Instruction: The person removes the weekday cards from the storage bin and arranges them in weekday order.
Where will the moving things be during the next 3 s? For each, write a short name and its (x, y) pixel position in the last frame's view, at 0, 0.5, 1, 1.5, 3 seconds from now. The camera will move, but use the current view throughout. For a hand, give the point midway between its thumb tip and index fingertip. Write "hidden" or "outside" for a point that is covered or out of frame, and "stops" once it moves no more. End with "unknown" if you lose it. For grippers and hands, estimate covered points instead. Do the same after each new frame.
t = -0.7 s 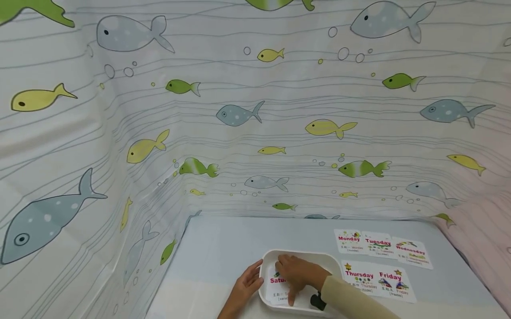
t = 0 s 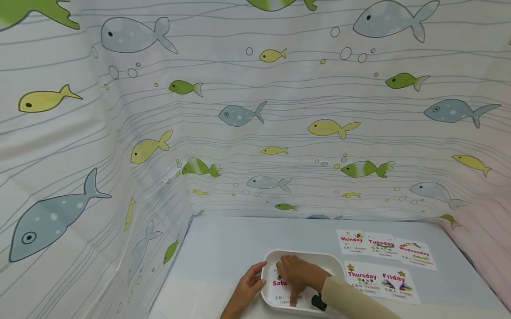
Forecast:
Saturday card: (286, 289) (286, 287) (287, 285) (299, 281) (418, 271)
right hand: (281, 291) (279, 290) (276, 280) (289, 266) (419, 262)

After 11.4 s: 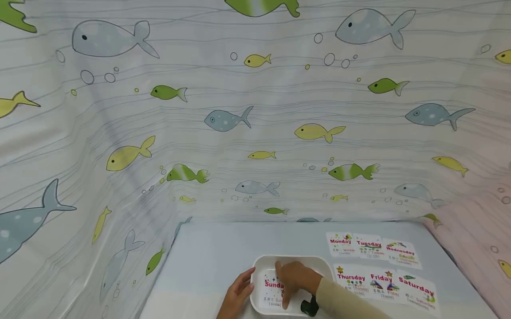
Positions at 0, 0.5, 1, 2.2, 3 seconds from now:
Sunday card: (275, 290) (278, 289) (283, 274) (310, 252) (348, 269)
right hand: (276, 290) (278, 286) (281, 273) (314, 243) (351, 262)

